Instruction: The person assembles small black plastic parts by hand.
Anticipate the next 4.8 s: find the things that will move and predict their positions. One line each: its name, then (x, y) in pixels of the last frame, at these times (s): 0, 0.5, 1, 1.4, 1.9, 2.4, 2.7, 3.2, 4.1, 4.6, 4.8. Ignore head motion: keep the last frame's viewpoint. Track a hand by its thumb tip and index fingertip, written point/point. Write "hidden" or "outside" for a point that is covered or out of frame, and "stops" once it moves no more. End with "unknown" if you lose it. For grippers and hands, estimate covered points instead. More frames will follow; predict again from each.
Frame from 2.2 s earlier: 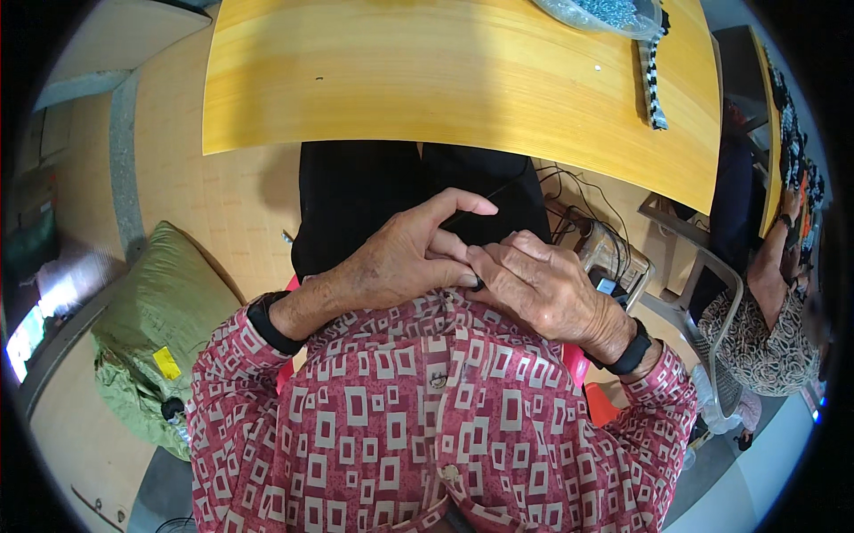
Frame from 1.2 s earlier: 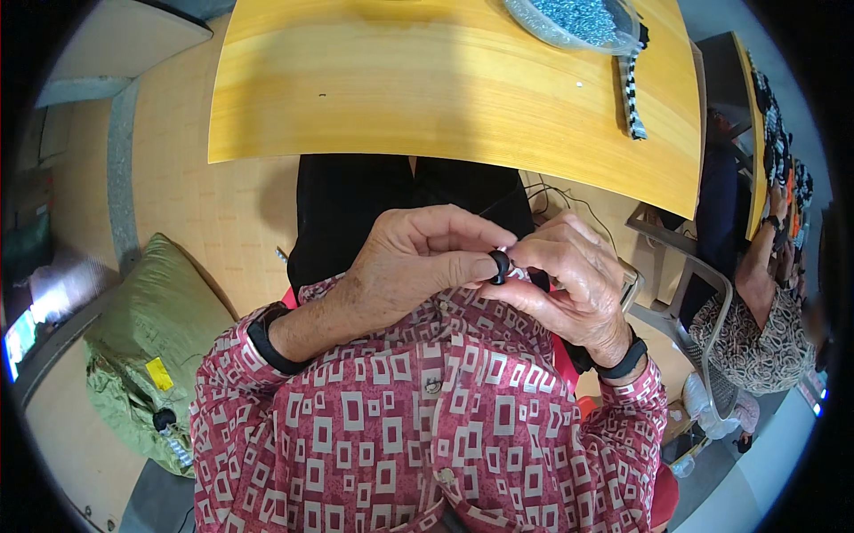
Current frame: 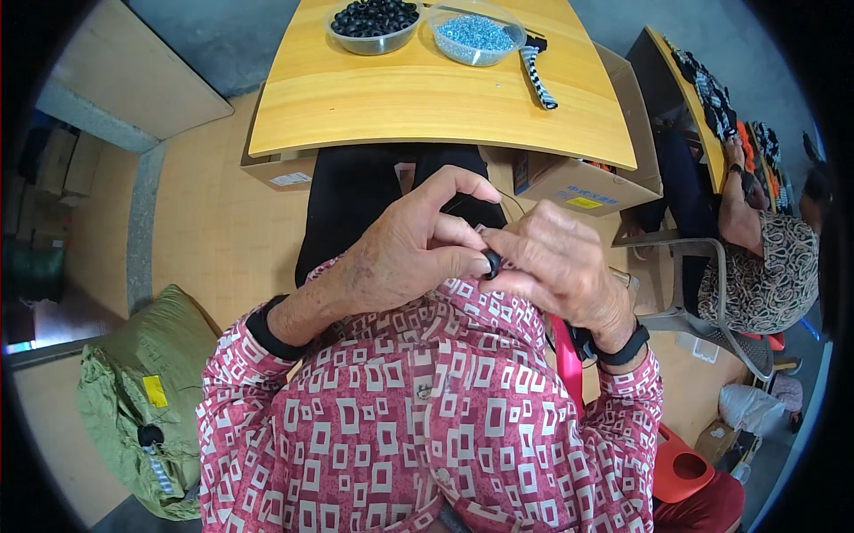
round black plastic shell: (490, 264) (500, 266) (487, 242) (485, 227) (473, 262) (458, 291) (474, 242) (468, 243) (451, 196) (455, 195) (459, 199)
small black plastic insert: hidden hidden (506, 249) hidden hidden hidden hidden hidden hidden (475, 203) (482, 203)
left hand: (481, 265)/(488, 197) (493, 251)/(499, 201) (483, 235)/(495, 217) (473, 240)/(486, 219) (458, 262)/(473, 200) (455, 289)/(485, 224) (459, 253)/(474, 220) (462, 251)/(471, 226) (438, 196)/(449, 180) (438, 193)/(455, 180) (442, 197)/(458, 184)
right hand: (492, 293)/(495, 242) (492, 292)/(497, 245) (487, 276)/(504, 238) (490, 250)/(502, 242) (477, 281)/(485, 247) (470, 295)/(471, 276) (474, 271)/(490, 251) (498, 263)/(498, 257) (489, 240)/(477, 200) (494, 223)/(488, 200) (492, 219)/(489, 198)

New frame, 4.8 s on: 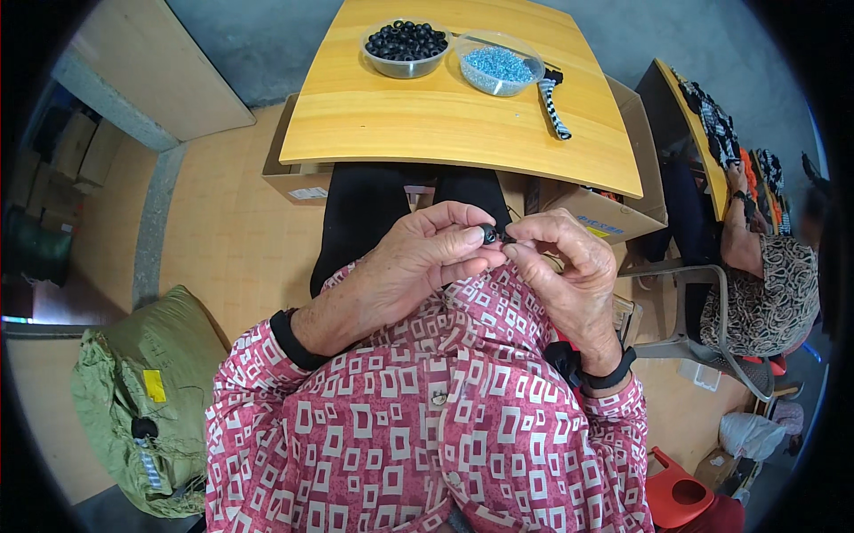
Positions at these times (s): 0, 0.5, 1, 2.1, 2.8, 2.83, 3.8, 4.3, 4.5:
round black plastic shell: (487, 233) (488, 236) (485, 231) (491, 243) (490, 261) (490, 260) (484, 257) stops
small black plastic insert: (507, 239) (504, 239) (508, 236) hidden hidden hidden hidden (493, 262) hidden
left hand: (473, 230)/(487, 220) (473, 234)/(488, 222) (468, 227)/(486, 219) (480, 240)/(493, 234) (483, 260)/(494, 246) (483, 260)/(495, 247) (479, 263)/(487, 248) stops
right hand: (514, 253)/(514, 234) (507, 258)/(513, 238) (512, 252)/(515, 235) (504, 261)/(507, 245) (496, 279)/(507, 263) (496, 280)/(507, 262) (496, 271)/(510, 263) (494, 272)/(506, 263) (494, 282)/(501, 269)

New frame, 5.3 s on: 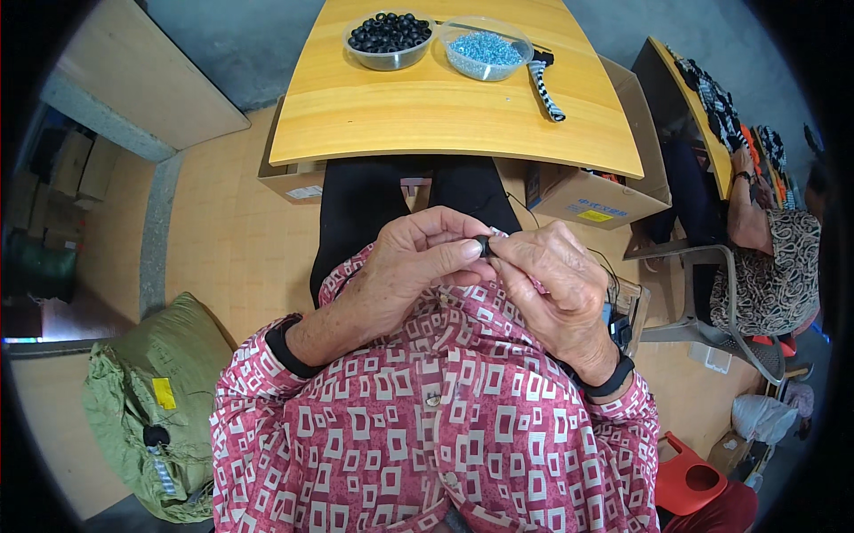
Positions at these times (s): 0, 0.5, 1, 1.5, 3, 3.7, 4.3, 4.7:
round black plastic shell: (482, 247) (493, 243) (506, 208) (492, 212) (501, 239) (492, 273) (476, 304) (476, 298)
left hand: (471, 244)/(486, 232) (482, 245)/(492, 234) (494, 211)/(500, 210) (474, 208)/(488, 199) (491, 243)/(502, 231) (482, 267)/(490, 261) (472, 290)/(497, 238) (470, 291)/(499, 227)
right hand: (504, 267)/(497, 241) (505, 256)/(505, 245) (519, 222)/(523, 210) (509, 225)/(503, 205) (514, 258)/(519, 241) (498, 291)/(507, 275) (485, 314)/(480, 285) (482, 300)/(478, 270)

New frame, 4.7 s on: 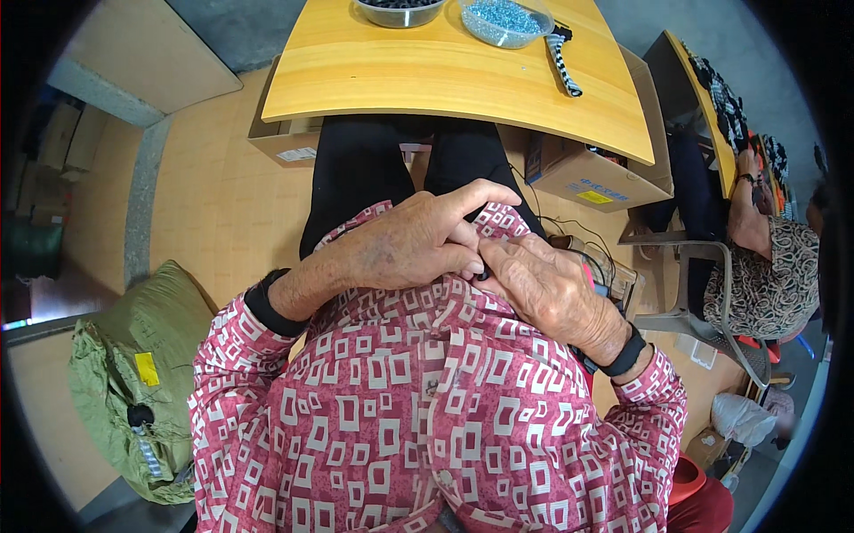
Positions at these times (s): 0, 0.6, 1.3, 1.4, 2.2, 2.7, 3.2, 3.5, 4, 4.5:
round black plastic shell: (482, 273) (477, 273) (471, 272) (481, 249) (502, 264) (500, 259) (509, 230) (500, 224) (494, 232) (490, 223)
left hand: (475, 265)/(509, 199) (474, 275)/(504, 216) (480, 268)/(506, 209) (484, 259)/(505, 199) (499, 244)/(514, 187) (495, 242)/(514, 197) (493, 242)/(508, 205) (490, 242)/(503, 204) (483, 247)/(505, 216) (479, 244)/(499, 207)
right hand: (488, 276)/(487, 244) (487, 284)/(488, 272) (476, 279)/(486, 264) (481, 274)/(494, 254) (492, 282)/(499, 233) (486, 275)/(501, 237) (501, 252)/(529, 234) (506, 240)/(523, 229) (517, 241)/(526, 231) (506, 254)/(517, 237)

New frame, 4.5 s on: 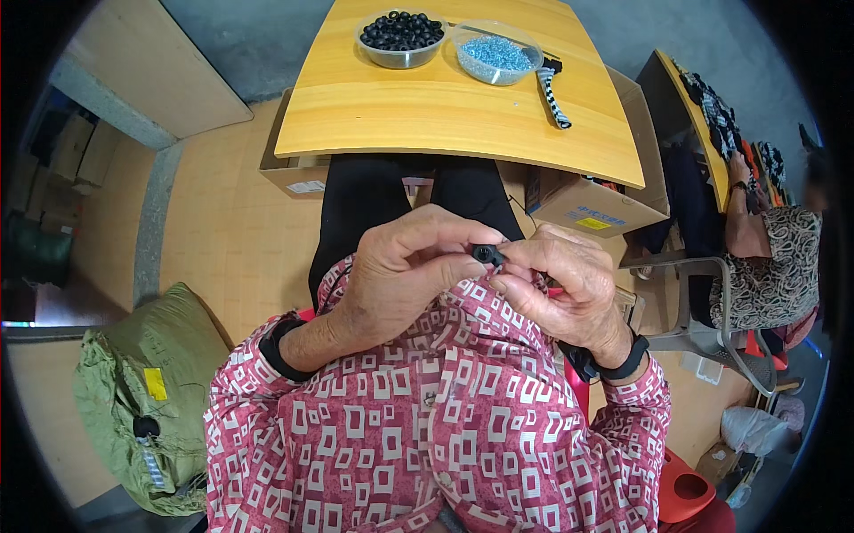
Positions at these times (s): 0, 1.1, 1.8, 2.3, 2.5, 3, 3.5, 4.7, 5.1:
round black plastic shell: (483, 253) (487, 258) (487, 251) (490, 270) (487, 278) stops
small black plastic insert: (498, 260) (498, 268) (499, 259) (495, 280) (489, 292) hidden hidden hidden hidden
left hand: (473, 272)/(490, 239) (478, 278)/(499, 241) (482, 269)/(499, 229) (481, 277)/(505, 244) (477, 284)/(499, 248) (485, 274)/(491, 205) (484, 262)/(497, 246) (477, 262)/(489, 224) (482, 270)/(492, 220)
right hand: (498, 281)/(508, 265) (504, 279)/(514, 261) (496, 272)/(508, 258) (488, 294)/(504, 272) (489, 301)/(499, 267) (478, 312)/(482, 265) (481, 312)/(486, 259) (477, 299)/(485, 252) (476, 304)/(485, 259)

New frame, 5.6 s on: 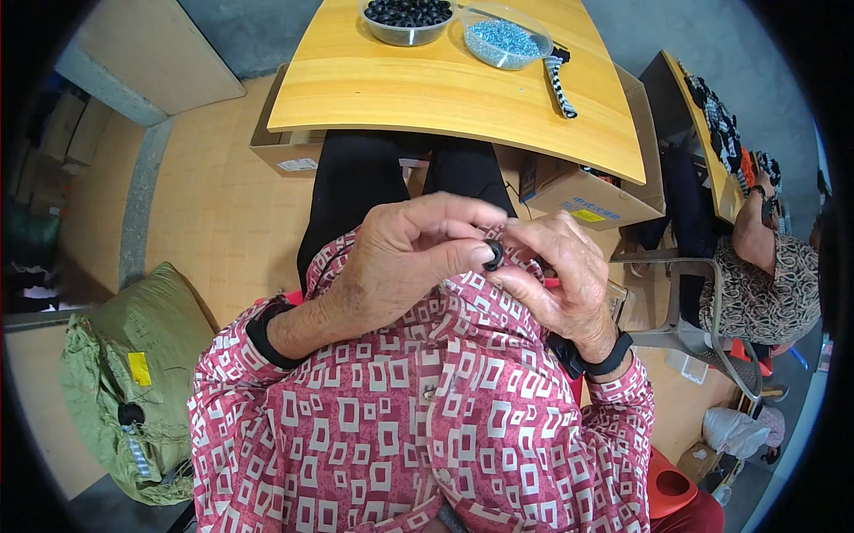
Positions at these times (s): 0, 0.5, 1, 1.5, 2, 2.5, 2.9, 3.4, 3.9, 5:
round black plastic shell: (492, 255) (500, 278) (494, 262) (491, 246) (484, 223) stops
small black plastic insert: hidden hidden hidden (510, 268) (500, 233) (510, 223) (498, 225) (501, 222) (502, 220) hidden
left hand: (480, 256)/(493, 197) (482, 257)/(494, 193) (481, 265)/(494, 199) (478, 264)/(497, 239) (467, 222)/(483, 201) (466, 213)/(483, 195) (466, 216)/(482, 198) (468, 217)/(484, 199) (464, 212)/(482, 194) (470, 216)/(483, 207)
right hand: (490, 281)/(508, 233) (487, 289)/(503, 258) (490, 276)/(511, 253) (506, 269)/(521, 264) (507, 254)/(517, 233) (513, 236)/(516, 211) (499, 240)/(504, 212) (504, 241)/(508, 215) (503, 237)/(517, 223) (490, 245)/(497, 227)

